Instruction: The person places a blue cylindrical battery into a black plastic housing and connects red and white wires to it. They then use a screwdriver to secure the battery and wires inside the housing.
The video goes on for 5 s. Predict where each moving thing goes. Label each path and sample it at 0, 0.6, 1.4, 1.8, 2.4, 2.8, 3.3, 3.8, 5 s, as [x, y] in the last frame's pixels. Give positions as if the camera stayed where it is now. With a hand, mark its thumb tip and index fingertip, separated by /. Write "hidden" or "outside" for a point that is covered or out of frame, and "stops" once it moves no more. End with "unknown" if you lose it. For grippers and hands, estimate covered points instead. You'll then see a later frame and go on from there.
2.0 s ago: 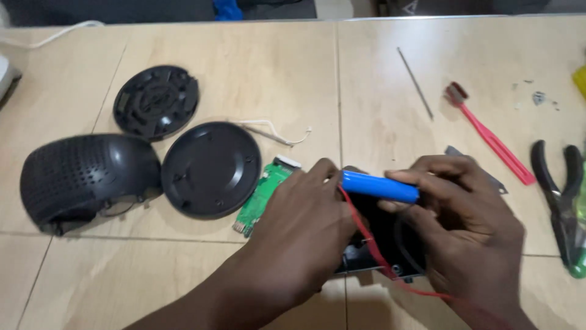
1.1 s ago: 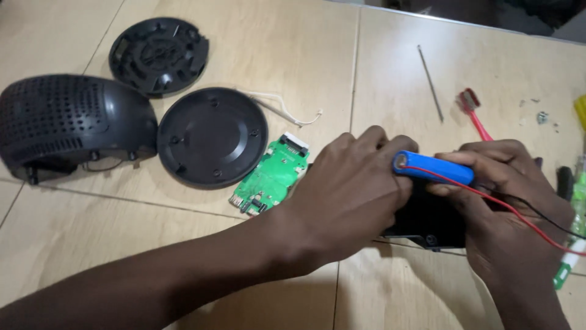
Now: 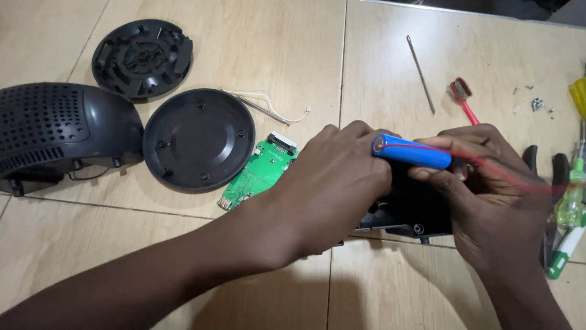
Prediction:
blue cylindrical battery with red and black leads: [411, 152] [406, 152] [371, 191] [356, 201] [344, 202] [340, 200] [333, 200] [335, 196] [333, 192]
black open plastic housing: [403, 202] [393, 205] [359, 205] [359, 213] [354, 215] [351, 213] [346, 212] [347, 208] [348, 204]
left hand: [367, 182]/[370, 202] [353, 193]/[351, 215] [293, 190]/[321, 155] [305, 219]/[322, 182] [305, 217]/[322, 199] [303, 212]/[326, 192] [293, 209]/[319, 186] [293, 210]/[313, 194] [301, 212]/[312, 192]
right hand: [416, 164]/[424, 143] [411, 167]/[415, 140] [390, 199]/[386, 164] [383, 213]/[377, 181] [375, 215]/[360, 183] [374, 214]/[352, 192] [368, 207]/[353, 180] [368, 208]/[353, 185] [376, 205]/[363, 197]

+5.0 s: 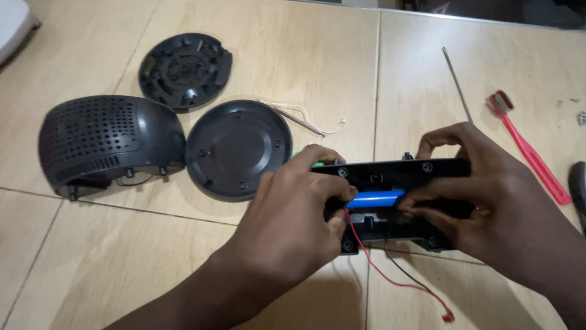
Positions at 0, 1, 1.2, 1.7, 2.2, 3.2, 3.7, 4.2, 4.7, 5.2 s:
blue cylindrical battery with red and black leads: [374, 200] [377, 209] [375, 212] [373, 212] [366, 222] [370, 228] [368, 229] [367, 229] [370, 226] [369, 214]
black open plastic housing: [389, 213] [390, 218] [389, 220] [386, 219] [379, 231] [390, 238] [387, 242] [379, 240] [383, 235] [381, 224]
left hand: [343, 218]/[353, 199] [353, 209]/[353, 206] [345, 208]/[346, 214] [329, 203]/[319, 218] [312, 229]/[317, 234] [321, 223]/[333, 223] [340, 245]/[339, 225] [321, 228]/[323, 237] [357, 223]/[336, 223] [347, 205]/[335, 219]
right hand: [416, 214]/[404, 206] [402, 207]/[405, 199] [409, 205]/[401, 205] [400, 206]/[404, 203] [404, 213]/[399, 213] [392, 229]/[395, 228] [405, 225]/[407, 209] [401, 208]/[390, 236] [391, 226]/[383, 224] [391, 216]/[390, 216]

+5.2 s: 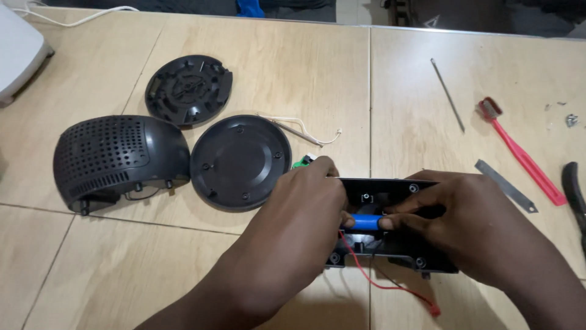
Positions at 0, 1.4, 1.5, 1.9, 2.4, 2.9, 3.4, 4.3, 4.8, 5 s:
blue cylindrical battery with red and black leads: [365, 222] [368, 218] [367, 218] [371, 218] [375, 215] [375, 215] [375, 215] [364, 217] [374, 216] [376, 215]
black open plastic housing: [377, 231] [380, 228] [379, 224] [384, 215] [387, 214] [387, 214] [387, 214] [381, 226] [387, 227] [390, 226]
small translucent scrap of glue: hidden hidden hidden [477, 177] hidden hidden hidden [542, 126] stops
left hand: [343, 213]/[333, 228] [371, 199]/[358, 214] [368, 195]/[362, 201] [396, 195]/[376, 205] [347, 133]/[355, 140] [372, 156]/[366, 163] [385, 170]/[375, 164] [345, 239]/[368, 216] [341, 227]/[366, 217] [351, 226]/[364, 218]
right hand: [386, 223]/[386, 222] [397, 210]/[390, 206] [406, 202]/[403, 199] [507, 184]/[470, 143] [470, 159]/[455, 130] [441, 163]/[447, 163] [556, 128]/[557, 124] [440, 219]/[393, 210] [445, 235]/[399, 225] [447, 233]/[400, 223]

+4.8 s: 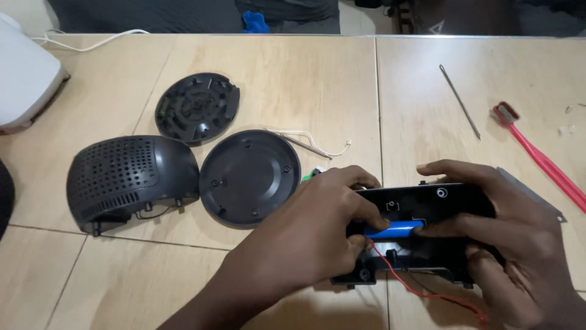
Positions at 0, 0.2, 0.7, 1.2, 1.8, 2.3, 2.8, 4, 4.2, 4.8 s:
blue cylindrical battery with red and black leads: [393, 229] [396, 229] [395, 226] [403, 229] [408, 230] [399, 235] [411, 235] [404, 237] [403, 236] [410, 247]
black open plastic housing: [407, 240] [411, 240] [410, 237] [420, 239] [424, 238] [416, 244] [428, 245] [426, 245] [423, 243] [425, 247]
left hand: [357, 241]/[383, 230] [369, 239]/[381, 231] [365, 234]/[381, 234] [377, 241]/[388, 235] [398, 218]/[390, 224] [401, 222]/[395, 216] [411, 202]/[418, 191] [370, 227]/[405, 217] [374, 219]/[411, 208] [380, 227]/[342, 210]
right hand: [473, 249]/[420, 238] [477, 250]/[421, 237] [481, 244]/[420, 232] [487, 237]/[427, 225] [461, 240]/[427, 214] [439, 246]/[417, 227] [435, 232]/[420, 212] [435, 240]/[420, 194] [434, 233]/[417, 194] [472, 216]/[444, 221]

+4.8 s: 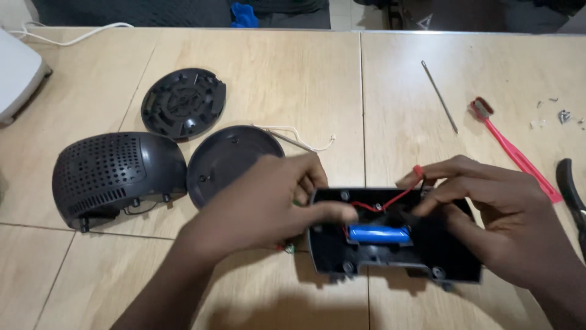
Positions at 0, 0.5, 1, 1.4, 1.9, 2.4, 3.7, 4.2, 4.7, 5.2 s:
white wire with connector: [299, 138] [299, 138] [307, 136] [320, 137] [342, 146] [344, 147] [365, 145] [420, 165] [414, 166] [407, 175]
left hand: [355, 218]/[322, 203] [298, 149]/[300, 140] [292, 164]/[303, 140] [288, 172]/[311, 135] [290, 155]/[320, 133] [298, 151]/[297, 143] [357, 172]/[356, 167] [366, 186]/[371, 170] [365, 182]/[361, 179] [364, 185]/[362, 182]
right hand: [440, 206]/[415, 211] [480, 197]/[449, 186] [472, 176]/[431, 186] [486, 159]/[425, 181] [503, 147]/[424, 180] [492, 146]/[422, 177] [503, 176]/[467, 154] [467, 155]/[436, 176] [451, 160]/[436, 168] [451, 163]/[434, 174]

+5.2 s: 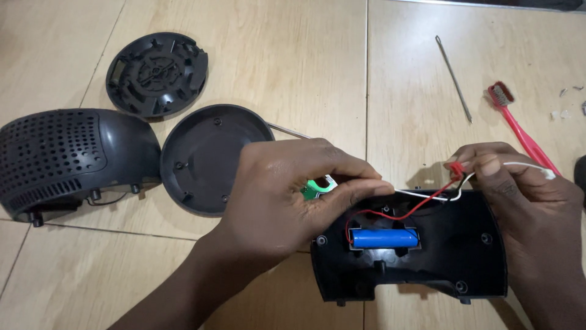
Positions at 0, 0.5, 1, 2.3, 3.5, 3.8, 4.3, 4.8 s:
blue cylindrical battery with red and black leads: [385, 238] [377, 242] [380, 236] [396, 233] stops
black open plastic housing: [407, 244] [399, 240] [401, 241] [422, 238] [429, 235] stops
white wire with connector: [461, 187] [493, 196] [472, 201] [455, 195] [452, 190] [451, 190] [450, 189] [480, 169]
left hand: [385, 188]/[381, 183] [382, 208]/[377, 192] [377, 213]/[387, 201] [379, 232]/[360, 233] [387, 239]/[375, 245] [387, 245]/[376, 250] [386, 244]/[378, 249] [386, 207]/[391, 211]
right hand: [479, 158]/[456, 169] [559, 145]/[522, 169] [507, 169]/[487, 180] [489, 166]/[469, 177] [490, 161]/[475, 172] [488, 161]/[472, 173] [489, 163]/[475, 174] [525, 138]/[491, 155]

